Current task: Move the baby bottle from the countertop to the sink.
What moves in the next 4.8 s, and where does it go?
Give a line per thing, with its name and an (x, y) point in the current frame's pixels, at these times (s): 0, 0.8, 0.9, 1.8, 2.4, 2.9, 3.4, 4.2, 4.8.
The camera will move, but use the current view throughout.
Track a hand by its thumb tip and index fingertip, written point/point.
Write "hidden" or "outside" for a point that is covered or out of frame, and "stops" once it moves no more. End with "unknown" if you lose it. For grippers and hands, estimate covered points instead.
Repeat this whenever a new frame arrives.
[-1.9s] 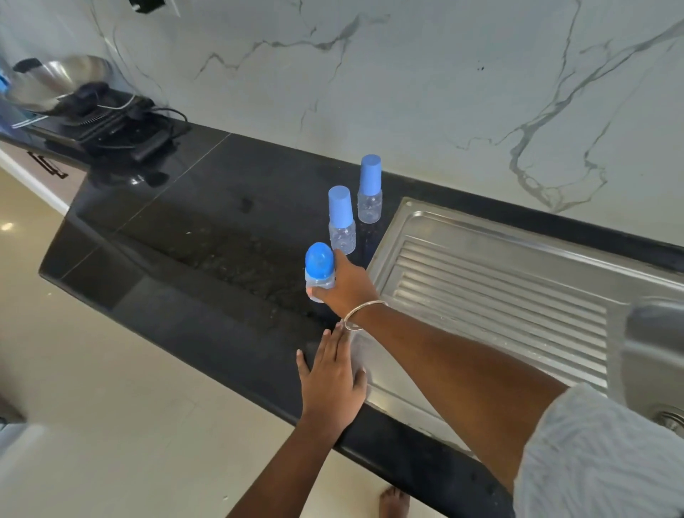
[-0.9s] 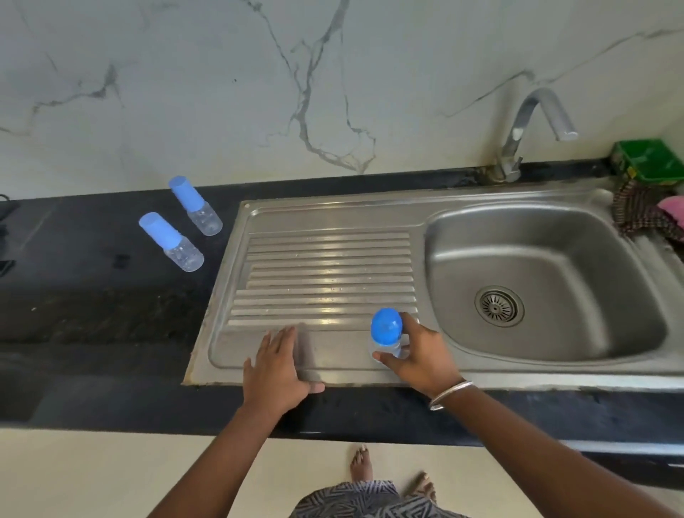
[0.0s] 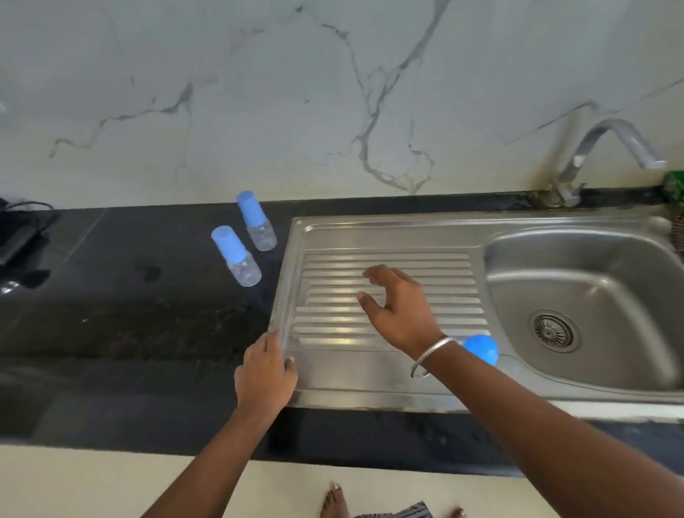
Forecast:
slim clear baby bottle: (244, 270) (244, 276) (245, 283) (400, 368) (409, 368) stops
slim clear baby bottle: (262, 235) (262, 235) (262, 235) (262, 235) (262, 235) (262, 235) (278, 249) (336, 373) (345, 362)
light blue cylindrical cap: (228, 244) (233, 245) (238, 247) (412, 345) stops
light blue cylindrical cap: (250, 208) (250, 208) (250, 208) (250, 208) (250, 208) (250, 208) (260, 216) (335, 345) (335, 346)
left hand: (293, 358)/(279, 331) (242, 318)/(219, 290) (250, 311)/(222, 282) (421, 382)/(409, 347) (310, 317)/(306, 301) (267, 242)/(235, 226) (284, 239)/(274, 231) (317, 385)/(317, 375) (374, 427)/(380, 424)
right hand: (361, 294)/(363, 275) (227, 265)/(244, 247) (229, 268)/(247, 251) (427, 313)/(435, 289) (324, 287)/(327, 269) (312, 322)/(312, 310) (315, 324)/(319, 305) (328, 379)/(352, 350) (426, 427)/(445, 438)

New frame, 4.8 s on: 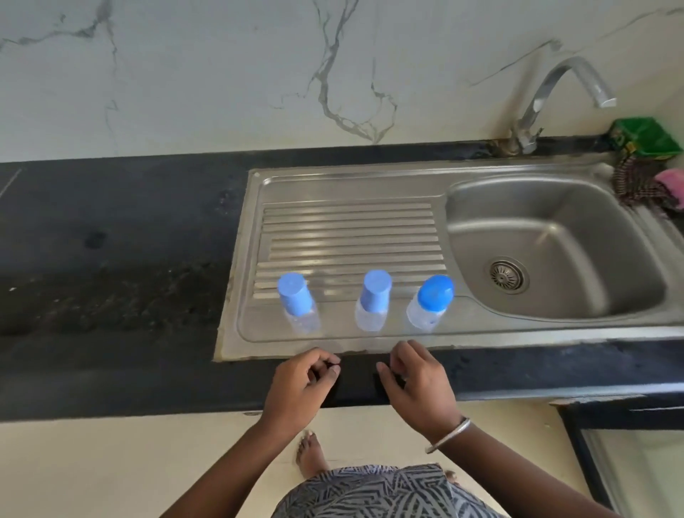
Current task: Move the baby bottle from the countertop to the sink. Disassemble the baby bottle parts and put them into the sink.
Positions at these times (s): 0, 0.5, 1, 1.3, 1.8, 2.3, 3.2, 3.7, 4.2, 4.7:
short clear baby bottle with print: (424, 313) (424, 313) (472, 301) (504, 300) (507, 293) (505, 289) (525, 278) (522, 273) (498, 290) (488, 293)
bright blue dome cap: (436, 293) (436, 293) (507, 267) (528, 275) (540, 258) (546, 282) (539, 296) (536, 303) stops
bright blue screw ring: hidden hidden hidden hidden hidden (565, 240) (592, 260) (587, 245) (590, 258) (579, 262)
clear silicone nipple: hidden hidden hidden hidden hidden (531, 253) hidden hidden (573, 267) (551, 279)
left hand: (335, 370)/(341, 366) (429, 367)/(430, 350) (494, 312)/(474, 273) (528, 295)/(510, 271) (555, 275)/(537, 273) (542, 278)/(518, 267) (558, 288)/(544, 267) (536, 252)/(533, 272) (510, 296)/(490, 284) (536, 258)/(534, 270)
right hand: (384, 364)/(401, 372) (430, 326)/(443, 264) (487, 274)/(503, 257) (520, 253)/(533, 272) (528, 244)/(538, 260) (540, 284)/(540, 275) (539, 252)/(539, 281) (537, 249)/(540, 261) (548, 273)/(548, 267) (545, 261)/(545, 273)

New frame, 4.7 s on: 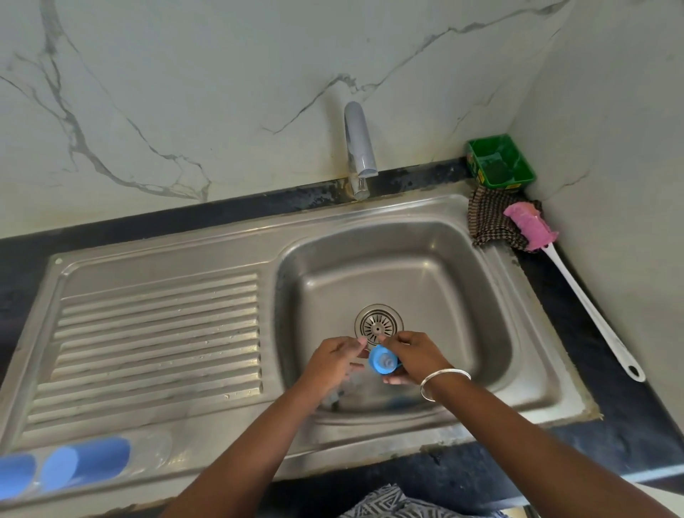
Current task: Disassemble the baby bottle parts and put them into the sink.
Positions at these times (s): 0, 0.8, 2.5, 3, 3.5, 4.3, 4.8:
slim clear baby bottle: (145, 452) (145, 452) (145, 452) (145, 452) (180, 363) (328, 370) (327, 403)
light blue cylindrical cap: (84, 462) (84, 462) (84, 462) (84, 462) (160, 349) (346, 364) (386, 364)
bright blue screw ring: (384, 359) (366, 354) hidden (371, 350) stops
clear silicone nipple: (385, 360) (364, 355) hidden hidden hidden hidden hidden
left hand: (364, 338)/(369, 349) (358, 352)/(360, 352) (301, 368)/(308, 363) unknown
right hand: (378, 338)/(382, 351) (362, 360)/(366, 347) (321, 348)/(321, 348) (89, 511)/(53, 421) (151, 367)/(171, 330) (337, 333)/(354, 354) (369, 357)/(373, 355)

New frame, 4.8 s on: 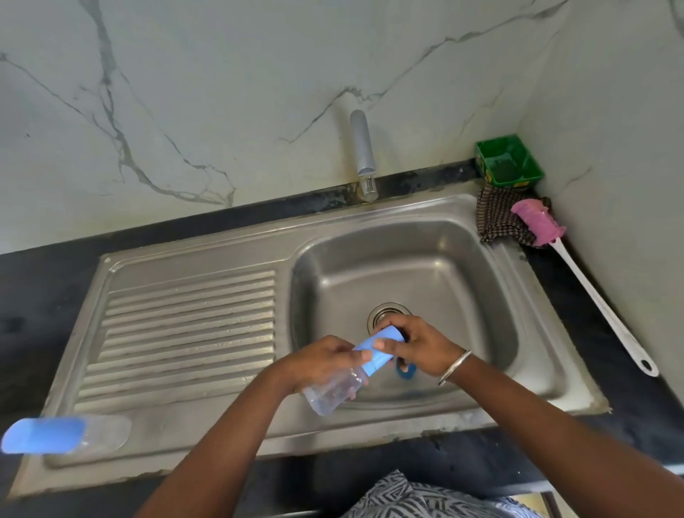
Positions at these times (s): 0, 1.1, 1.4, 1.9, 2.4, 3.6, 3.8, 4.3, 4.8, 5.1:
slim clear baby bottle: (335, 389) (350, 358) (348, 358) (326, 369) (347, 356) hidden hidden hidden hidden hidden
light blue cylindrical cap: (383, 345) (385, 380) stops
light blue screw ring: hidden (370, 350) (371, 355) (365, 341) (410, 351) (377, 342) (378, 340) (376, 345) (372, 347) (385, 346)
left hand: (375, 355)/(367, 374) (365, 372)/(360, 326) (363, 383)/(352, 343) (344, 365)/(345, 369) (351, 375)/(341, 332) (367, 336)/(369, 337) (368, 334)/(372, 336) (369, 342)/(368, 337) (361, 334)/(363, 340) (372, 344)/(372, 348)
right hand: (372, 344)/(377, 343) (354, 322)/(359, 348) (350, 331)/(358, 353) (356, 360)/(356, 338) (396, 350)/(395, 336) (371, 342)/(373, 331) (372, 341)/(374, 330) (373, 348)/(377, 340) (373, 350)/(371, 338) (388, 348)/(385, 340)

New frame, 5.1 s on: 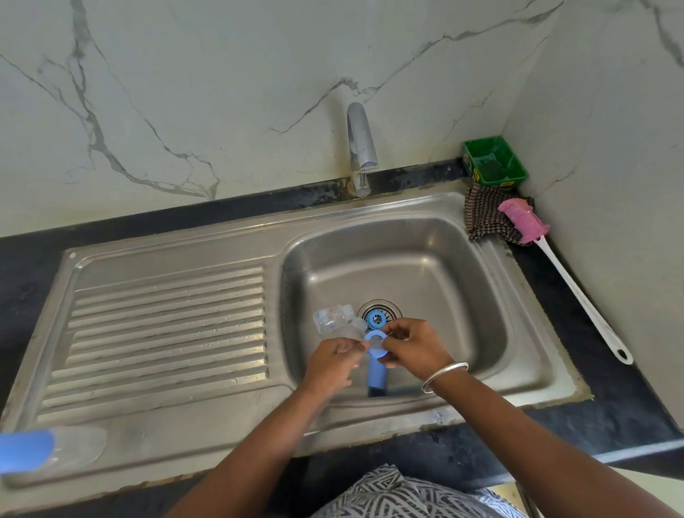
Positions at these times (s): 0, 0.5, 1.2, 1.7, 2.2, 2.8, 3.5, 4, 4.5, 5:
slim clear baby bottle: (77, 446) (77, 446) (77, 446) (77, 446) (77, 446) (119, 360) (291, 366) (322, 381) (342, 379) (360, 370)
light blue cylindrical cap: (25, 451) (25, 451) (25, 451) (25, 451) (25, 451) (147, 330) (310, 354) (361, 346) (422, 328) (436, 366)
light blue screw ring: (376, 343) (358, 344) (331, 369) stops
light blue screw ring: hidden hidden hidden hidden hidden hidden hidden hidden (365, 345) (383, 354)
clear silicone nipple: hidden hidden hidden hidden hidden hidden hidden hidden (377, 330) (396, 343)
left hand: (368, 340)/(367, 345) (348, 338)/(358, 350) (340, 350)/(342, 360) (243, 363)/(251, 359) (166, 411)/(163, 416) (174, 396)/(180, 397) (298, 388)/(285, 347) (357, 373)/(347, 362) (374, 358)/(368, 357) (397, 373)/(368, 355)
right hand: (384, 344)/(381, 337) (373, 354)/(374, 341) (377, 351)/(380, 343) (253, 343)/(257, 344) (16, 492)/outside (117, 339)/(143, 321) (293, 336)/(307, 353) (348, 335)/(363, 344) (411, 330)/(420, 320) (450, 372)/(435, 353)

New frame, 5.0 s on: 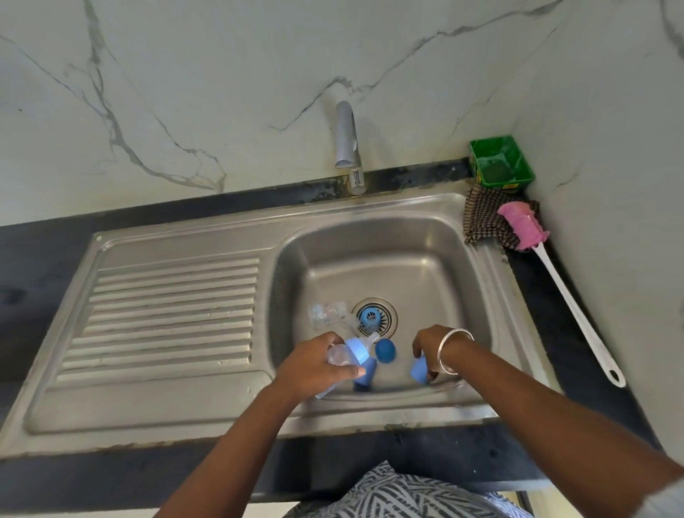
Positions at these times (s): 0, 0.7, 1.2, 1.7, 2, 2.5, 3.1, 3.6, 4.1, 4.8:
slim clear baby bottle: (337, 364) (359, 355) (349, 364) (343, 368) (346, 363) (378, 360) (387, 365) (396, 371) hidden hidden
light blue cylindrical cap: (420, 368) hidden hidden (407, 348) stops
light blue screw ring: (357, 350) (381, 353) (383, 354) (380, 341) (397, 338) (436, 325) (433, 331) (382, 326) (333, 330) (295, 343)
clear silicone nipple: (371, 341) hidden hidden (394, 329) (412, 327) (449, 316) hidden hidden (333, 331) hidden
left hand: (365, 371)/(345, 350) (387, 373)/(369, 341) (379, 370)/(371, 357) (369, 349)/(379, 371) (369, 340)/(378, 377) (392, 378)/(376, 355) (406, 342)/(408, 336) (387, 321)/(390, 322) (325, 326)/(336, 325) (296, 345)/(301, 339)
right hand: (431, 376)/(420, 356) (361, 321)/(372, 351) (359, 329)/(381, 353) (379, 362)/(367, 333) (396, 363)/(390, 332) (421, 320)/(429, 311) (421, 323)/(426, 314) (382, 326)/(377, 315) (333, 331)/(332, 321) (304, 349)/(303, 338)

